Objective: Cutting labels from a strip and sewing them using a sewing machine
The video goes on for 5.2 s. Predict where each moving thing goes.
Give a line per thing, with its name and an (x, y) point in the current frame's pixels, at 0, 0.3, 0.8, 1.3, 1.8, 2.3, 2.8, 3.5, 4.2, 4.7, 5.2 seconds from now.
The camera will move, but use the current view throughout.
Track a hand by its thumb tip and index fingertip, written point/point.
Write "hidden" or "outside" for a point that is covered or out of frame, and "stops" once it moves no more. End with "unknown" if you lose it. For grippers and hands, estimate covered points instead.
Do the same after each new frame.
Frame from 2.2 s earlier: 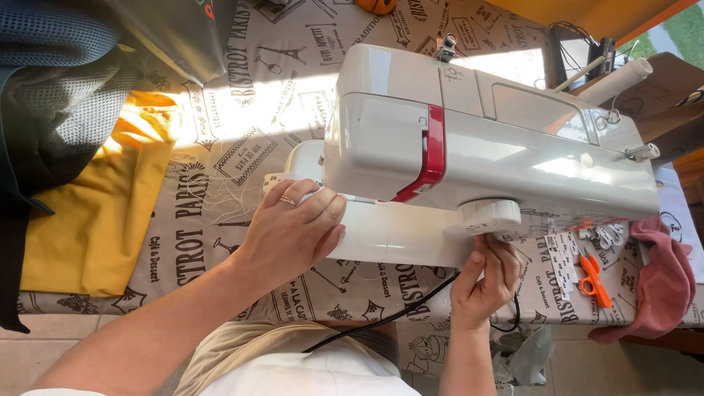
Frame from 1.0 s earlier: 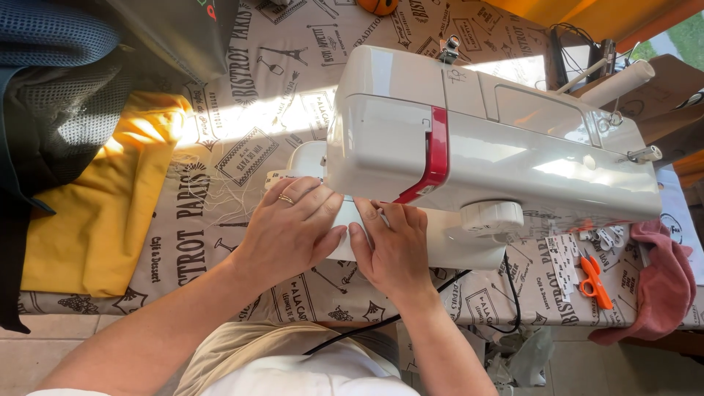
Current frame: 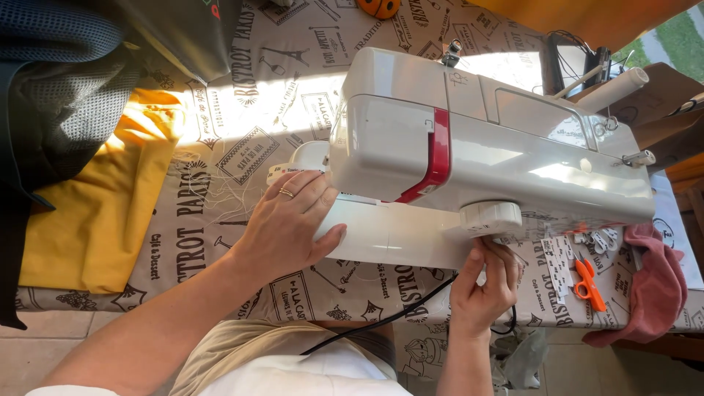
orange thread snips: (587, 283) (587, 283) (587, 283) (587, 283) (587, 283) (588, 275) (406, 294) (311, 275) (314, 281) (312, 282) (297, 275)
white printed label loop: (277, 173) (278, 174) (279, 176) (282, 201) (285, 226) (290, 218) (282, 232) (279, 239) (276, 254) (264, 254) (258, 257)
left hand: (342, 225)/(334, 191) (342, 227)/(335, 190) (345, 227)/(334, 193) (323, 182)/(313, 179) (313, 180)/(302, 188) (293, 192)/(290, 195) (289, 213)/(285, 219) (282, 229)/(276, 227) (283, 240)/(277, 240) (269, 239)/(261, 241) (265, 240)/(257, 243)
right hand: (480, 252)/(476, 242) (467, 253)/(482, 246) (398, 196)/(394, 198) (424, 258)/(420, 240) (548, 291)/(547, 283) (590, 281)/(603, 277) (428, 288)/(410, 265) (311, 243)/(285, 248) (311, 252)/(284, 260) (311, 253)/(283, 258) (291, 244)/(264, 253)

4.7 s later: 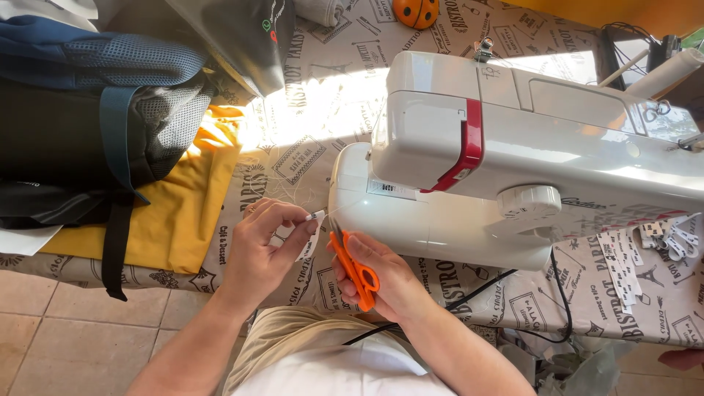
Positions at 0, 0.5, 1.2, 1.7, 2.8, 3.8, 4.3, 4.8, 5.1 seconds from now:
orange thread snips: (353, 266) (340, 260) (369, 242) (394, 258) (396, 267) (403, 261) (395, 269) (392, 275) (403, 276)
white printed label loop: (311, 235) (306, 238) (334, 261) (341, 264) (349, 259) (353, 261) stops
left hand: (315, 223)/(308, 224) (312, 224)/(306, 226) (340, 271)/(338, 252) (343, 258)/(348, 256) (355, 255)/(354, 261) (359, 259)/(359, 259) stops
right hand: (352, 239)/(328, 244) (334, 230)/(311, 239) (353, 259)/(360, 233) (367, 260)/(392, 241) (383, 275)/(394, 247) (388, 259)/(399, 243) (371, 259)/(385, 258) (375, 259)/(389, 266) (378, 264)/(396, 267)

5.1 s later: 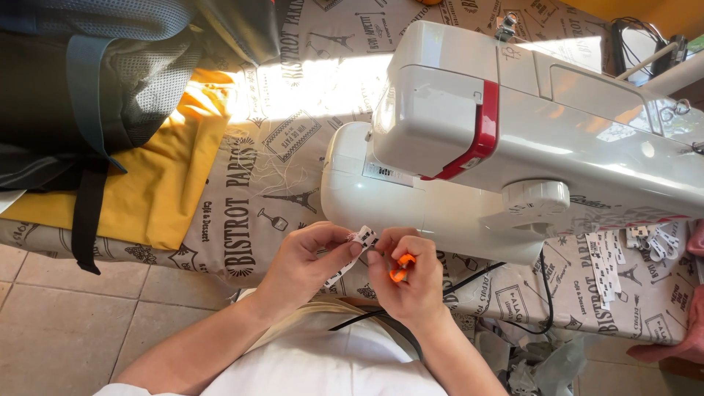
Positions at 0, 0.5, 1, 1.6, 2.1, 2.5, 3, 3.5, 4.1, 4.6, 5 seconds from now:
orange thread snips: (403, 267) (405, 258) (407, 257) (391, 258) (391, 255) (388, 255) (388, 253) (395, 250) (400, 244) (398, 260) (395, 259)
right hand: (375, 252)/(394, 257) (377, 249)/(395, 252) (377, 252)/(398, 251) (378, 262)/(396, 239) (376, 258)/(392, 241) (374, 258)/(391, 239) (376, 257)/(390, 240) (375, 252)/(395, 232) (379, 246)/(400, 226) (374, 272)/(387, 242) (372, 268)/(382, 248)

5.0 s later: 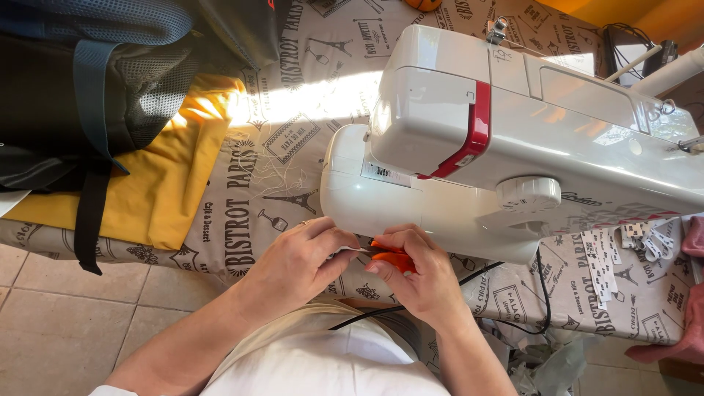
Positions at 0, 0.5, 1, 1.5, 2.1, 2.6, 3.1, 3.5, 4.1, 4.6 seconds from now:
orange thread snips: (394, 256) (395, 256) (394, 257) (395, 257) (393, 258) (392, 258) (393, 259) (392, 260) (404, 246) (410, 243)
white printed label loop: (348, 250) (349, 248) (358, 246) (359, 243) (359, 241) (358, 241) (360, 243) (361, 243) (363, 258) (363, 250)
left hand: (350, 254)/(353, 247) (349, 251)/(357, 245) (350, 248)/(355, 243) (353, 250)/(356, 243) (345, 250)/(358, 241) (338, 243)/(355, 244) (340, 243)/(357, 244) (345, 242)/(358, 244) (357, 255)/(358, 258) (355, 245)/(361, 255)
right hand: (371, 265)/(381, 245) (378, 258)/(387, 236) (376, 259)/(386, 239) (378, 260)/(386, 243) (374, 265)/(383, 248) (374, 264)/(382, 249) (375, 268)/(384, 248) (374, 268)/(382, 250) (378, 253)/(395, 235) (381, 242)/(402, 228)

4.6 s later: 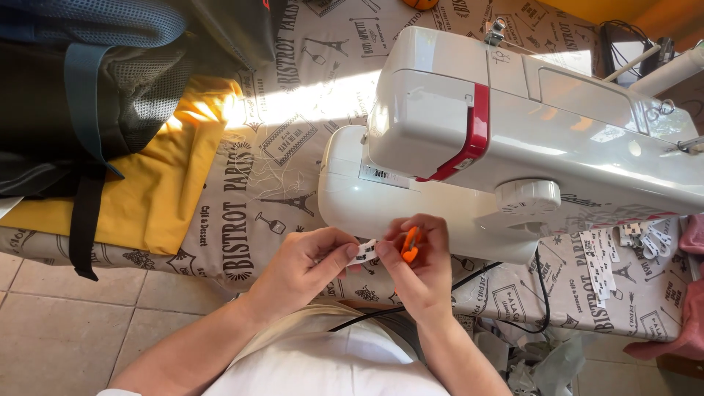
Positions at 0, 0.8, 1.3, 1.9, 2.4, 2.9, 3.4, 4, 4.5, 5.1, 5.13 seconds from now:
orange thread snips: (409, 245) (416, 274) (413, 253) (389, 264) (395, 262) (406, 260) (409, 254) (410, 258) (419, 254) (424, 265) (428, 265)
white printed label loop: (362, 253) (362, 246) (361, 243) (347, 252) (353, 251) (362, 251) (358, 267) (367, 261) stops
left hand: (354, 248)/(360, 258) (355, 241)/(353, 258) (359, 249)/(356, 247) (346, 230)/(352, 232) (351, 235)/(358, 237) (354, 242)/(353, 211) (341, 223)/(338, 214) (366, 249)/(371, 229) (372, 258)/(373, 248) (366, 255)/(373, 253) (367, 255)/(374, 253)
right hand: (380, 244)/(401, 230) (387, 254)/(413, 253) (385, 244)/(398, 238) (360, 259)/(366, 255) (358, 259)/(368, 250) (379, 243)/(381, 243) (382, 243)/(383, 249) (375, 245)/(374, 248) (391, 238)/(404, 242) (400, 242)/(398, 246) (405, 241)/(401, 245)

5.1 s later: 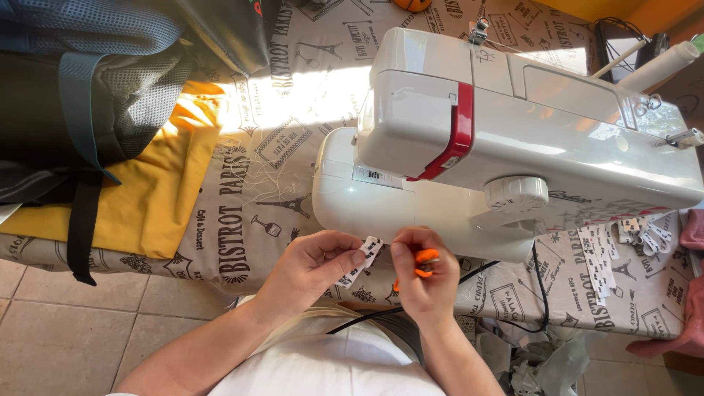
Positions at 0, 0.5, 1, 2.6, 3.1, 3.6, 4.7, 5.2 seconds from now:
orange thread snips: (424, 264) (413, 267) outside (633, 275) (633, 275) (633, 275) (633, 275) hidden
white printed label loop: (362, 259) (361, 262) (506, 351) hidden hidden hidden hidden hidden
white printed label strip: hidden hidden hidden (596, 248) (630, 273) (646, 292) (633, 323) (549, 335)
left hand: (360, 255)/(367, 253) (366, 254)/(372, 254) (381, 311)/(387, 287) unknown
right hand: (398, 241)/(395, 245) (386, 244)/(387, 246) outside (593, 269)/(603, 270) (660, 287)/(652, 285) (670, 280)/(677, 290) outside (634, 323)/(656, 304)

